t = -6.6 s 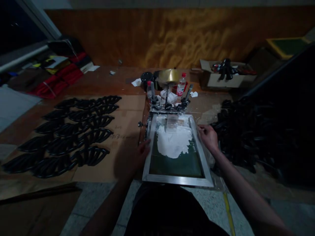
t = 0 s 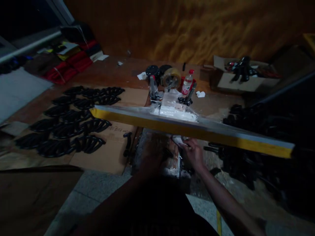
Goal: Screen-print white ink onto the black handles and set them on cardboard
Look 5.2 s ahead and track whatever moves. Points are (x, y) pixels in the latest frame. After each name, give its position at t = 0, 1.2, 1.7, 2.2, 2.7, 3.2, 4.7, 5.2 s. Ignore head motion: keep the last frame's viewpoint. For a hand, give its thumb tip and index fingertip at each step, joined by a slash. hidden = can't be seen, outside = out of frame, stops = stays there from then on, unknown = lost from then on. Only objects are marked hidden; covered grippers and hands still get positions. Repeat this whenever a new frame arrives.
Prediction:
aluminium screen-printing frame with yellow edge: (180, 123) (180, 123) (180, 123) (180, 123) (180, 123) (166, 146) (170, 126) (173, 114)
black plastic handle: (167, 153) (168, 156) (183, 155) (199, 153) hidden hidden hidden hidden
black plastic handle: hidden hidden hidden hidden (158, 145) hidden (154, 149) (148, 150)
white wiping tissue: (178, 140) hidden (193, 112) (193, 112) (193, 112) (193, 112) hidden hidden
left hand: (165, 162)/(162, 157) (164, 163)/(162, 157) (189, 159)/(190, 152) (194, 160)/(193, 159) (137, 131)/(140, 128) (133, 133)/(141, 135) (126, 111)/(140, 112) (147, 151)/(155, 154)
right hand: (183, 145)/(180, 145) (171, 139)/(172, 140) unknown

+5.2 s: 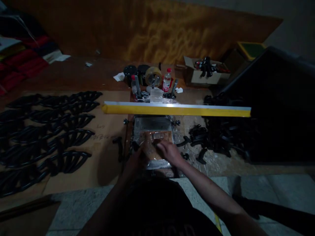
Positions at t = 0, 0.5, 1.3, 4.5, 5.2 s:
aluminium screen-printing frame with yellow edge: (165, 107) (165, 107) (164, 141) (163, 141) (160, 142)
small ink-covered squeegee: (157, 96) (157, 96) (157, 96) (157, 96) (151, 145)
black plastic handle: (144, 148) (117, 145) (102, 154) stops
black plastic handle: (157, 142) hidden hidden (116, 146) (116, 146)
left hand: (143, 150)/(150, 151) (118, 148)/(116, 152) (134, 143)/(137, 138) (134, 143)/(137, 139) (140, 147)/(138, 140)
right hand: (161, 144)/(161, 145) (185, 141)/(187, 136) (182, 127)/(179, 125) (183, 124)/(180, 120) (162, 146)/(157, 144)

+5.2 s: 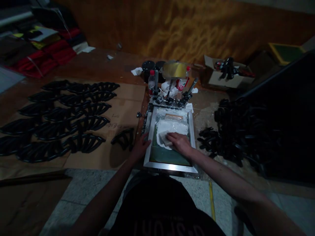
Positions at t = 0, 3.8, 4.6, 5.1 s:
aluminium screen-printing frame with yellow edge: (171, 139) (183, 117) (180, 99) (180, 99)
small ink-covered squeegee: (165, 139) (177, 94) stops
black plastic handle: (118, 140) (118, 140) (107, 151) (103, 147)
black plastic handle: (124, 138) (124, 138) (112, 144) (108, 141)
black plastic handle: (130, 136) hidden (120, 138) (118, 136)
black plastic handle: hidden (168, 138) (125, 133) (123, 132)
left hand: (150, 140)/(149, 134) (144, 101)/(152, 104) (117, 153)/(119, 152) (121, 147)/(115, 145)
right hand: (173, 143)/(168, 141) (192, 119)/(192, 124) (125, 146)/(129, 141) (127, 141)/(129, 141)

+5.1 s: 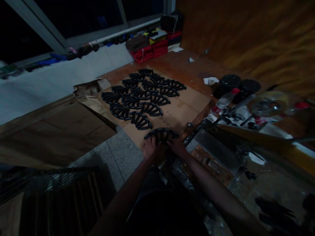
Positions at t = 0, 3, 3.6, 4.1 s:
aluminium screen-printing frame with yellow edge: (278, 144) (278, 144) (301, 168) (241, 194)
black plastic handle: (151, 136) (190, 96) stops
black plastic handle: (157, 134) (195, 98) stops
black plastic handle: (164, 134) (199, 99) stops
black plastic handle: (171, 134) (204, 100) stops
black plastic handle: hidden (243, 212) (223, 178) hidden
left hand: (160, 142)/(156, 137) (174, 139)/(177, 135) (213, 126)/(210, 125) (202, 151)/(203, 152)
right hand: (167, 141)/(167, 142) (241, 227)/(235, 209) (227, 185)/(225, 177) unknown

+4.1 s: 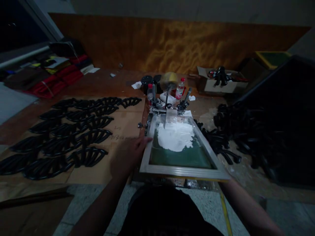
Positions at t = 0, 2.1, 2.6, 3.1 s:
aluminium screen-printing frame with yellow edge: (176, 144) (182, 113) (182, 113) (176, 146)
black plastic handle: hidden (190, 145) (171, 144) hidden

